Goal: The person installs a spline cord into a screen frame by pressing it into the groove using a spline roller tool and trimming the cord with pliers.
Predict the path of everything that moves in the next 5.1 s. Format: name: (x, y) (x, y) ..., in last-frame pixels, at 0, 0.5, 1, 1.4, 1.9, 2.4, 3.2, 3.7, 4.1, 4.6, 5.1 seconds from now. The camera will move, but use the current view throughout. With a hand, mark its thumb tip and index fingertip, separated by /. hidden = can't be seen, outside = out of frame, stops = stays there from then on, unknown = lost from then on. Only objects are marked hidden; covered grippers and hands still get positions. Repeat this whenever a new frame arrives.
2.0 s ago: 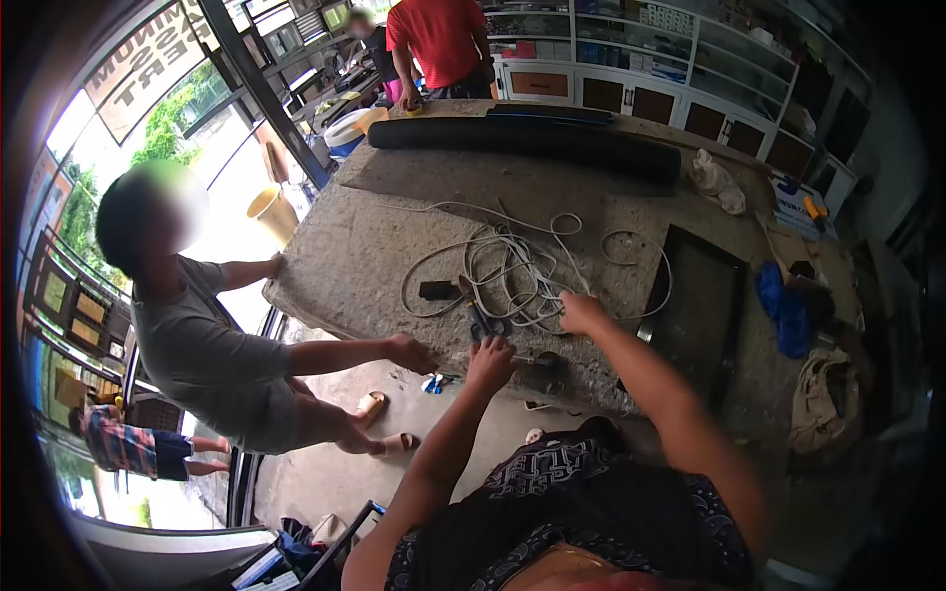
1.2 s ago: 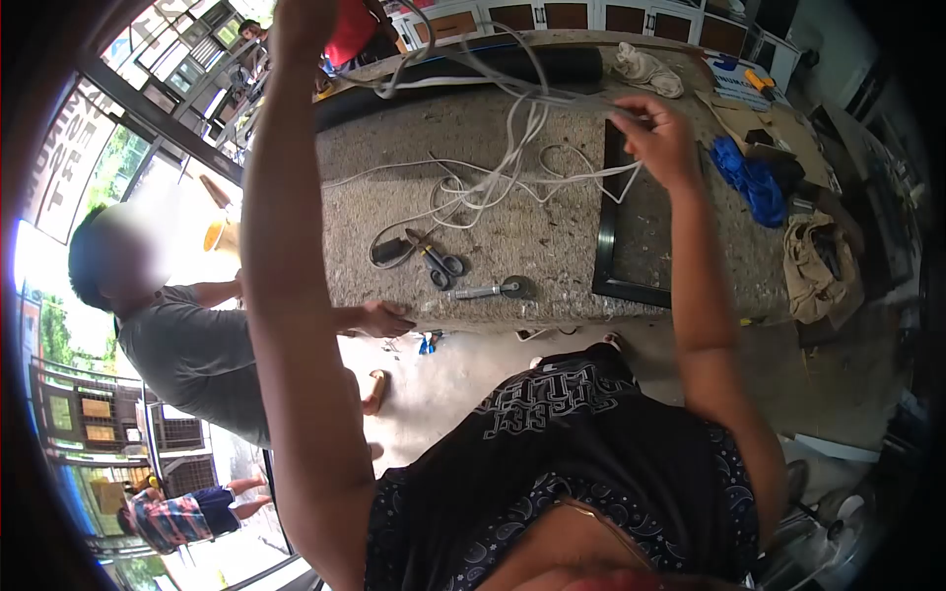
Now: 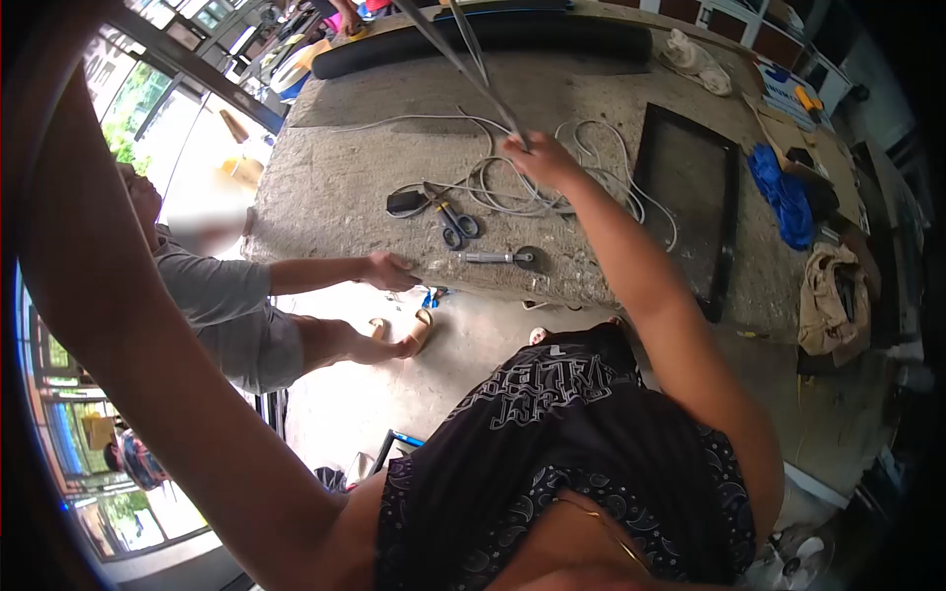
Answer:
grey spline cord: (525, 170) (516, 130) (544, 173) (538, 179) (538, 179) (538, 179) (538, 179) (538, 179) (541, 173) (571, 128) (551, 132)
small black block: (405, 201) (405, 201) (416, 197) (413, 198) (420, 202) (566, 179) (796, 261) stops
right hand: (497, 148)/(511, 160) (505, 23)/(520, 29) (514, 36)/(514, 37) (557, 237)/(554, 237) (655, 284)/(649, 282) (708, 298)/(705, 277) (786, 253)/(789, 252) (776, 280)/(791, 275) (775, 289)/(784, 283) (601, 139)/(637, 83) (615, 64)/(619, 58)

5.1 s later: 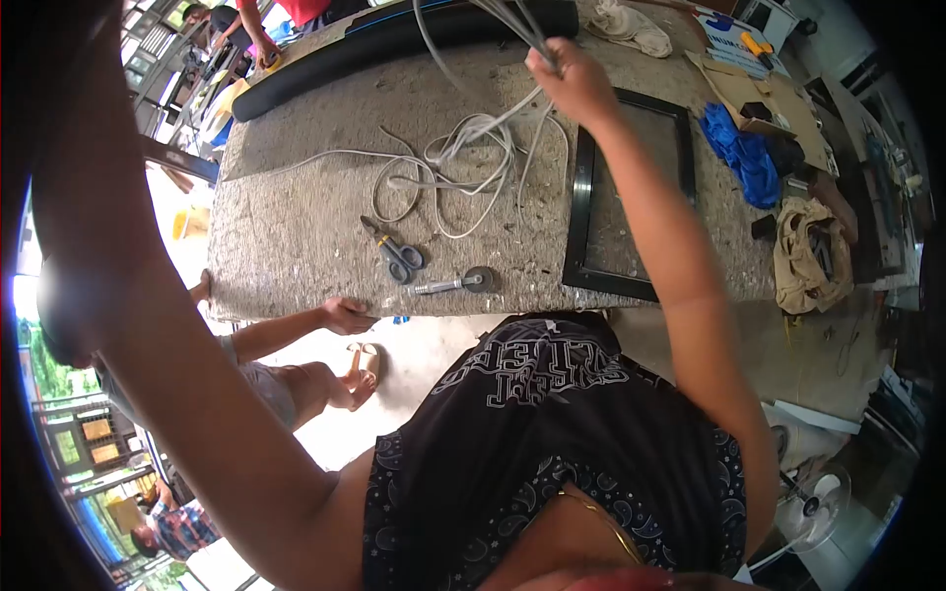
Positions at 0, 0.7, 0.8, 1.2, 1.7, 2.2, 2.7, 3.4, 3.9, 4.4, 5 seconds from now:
grey spline cord: (473, 148) (489, 139) (472, 152) (423, 173) (392, 187) (389, 204) (404, 199) (427, 173) (413, 182) (411, 190) (440, 189)
metal spline roller: (455, 282) (455, 282) (455, 282) (455, 282) (455, 282) (455, 282) (455, 282) (455, 282) (460, 277) (474, 304) (561, 295)
right hand: (528, 63)/(534, 53) (506, 62)/(525, 36) (456, 79)/(482, 43) outside outside unknown

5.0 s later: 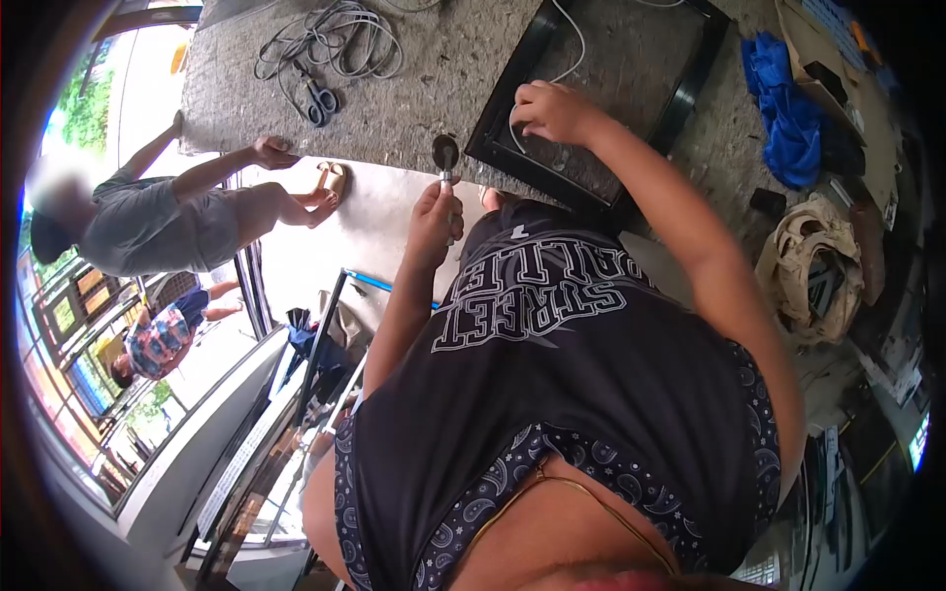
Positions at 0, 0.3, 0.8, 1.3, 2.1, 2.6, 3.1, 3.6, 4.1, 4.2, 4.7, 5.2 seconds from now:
metal spline roller: (445, 168) (451, 164) (445, 169) (444, 171) (476, 156) (473, 146) (474, 146) (473, 152) (477, 145) (477, 148) (479, 141) (482, 140)
left hand: (447, 186)/(459, 182) (454, 181)/(466, 178) (450, 184)/(462, 183) (448, 185)/(459, 184) (476, 167)/(470, 180) (471, 156)/(460, 159) (475, 160)/(462, 164) (472, 174)/(464, 176) (476, 167)/(466, 167) (477, 164)/(465, 164) (481, 157)/(469, 158) (485, 154)/(471, 156)
right hand: (526, 133)/(518, 121) (514, 134)/(511, 129) (515, 134)/(512, 132) (517, 134)/(515, 129) (507, 129)/(511, 120) (506, 127)/(510, 111) (507, 124)/(517, 115) (507, 121)/(516, 115) (516, 112)/(497, 77) (520, 110)/(497, 79) (528, 95)/(496, 76) (533, 92)/(494, 82)

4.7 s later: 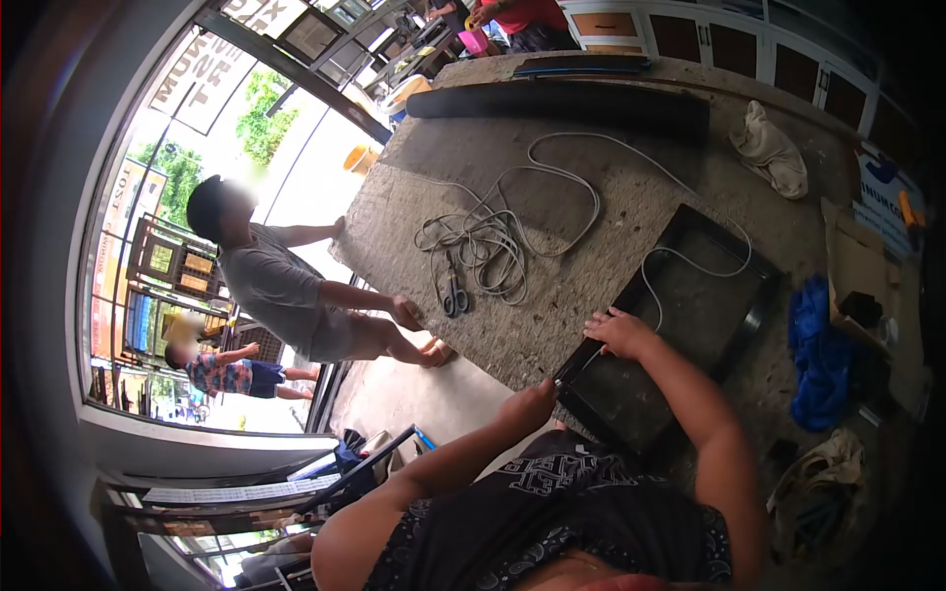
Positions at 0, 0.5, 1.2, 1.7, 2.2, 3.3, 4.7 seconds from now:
metal spline roller: (559, 381) (562, 380) (568, 374) (526, 354) (526, 329) (515, 337) (515, 337)
left hand: (554, 395)/(546, 393) (557, 394)/(548, 392) (564, 388)/(554, 384) (531, 369)/(517, 376) (518, 364)/(507, 343) (433, 443)/(434, 443) (392, 258)/(382, 254)
right hand: (606, 352)/(587, 331) (611, 350)/(585, 335) (619, 345)/(585, 333) (617, 346)/(584, 336) (593, 351)/(587, 330) (547, 312)/(555, 290) (554, 306)/(561, 306)

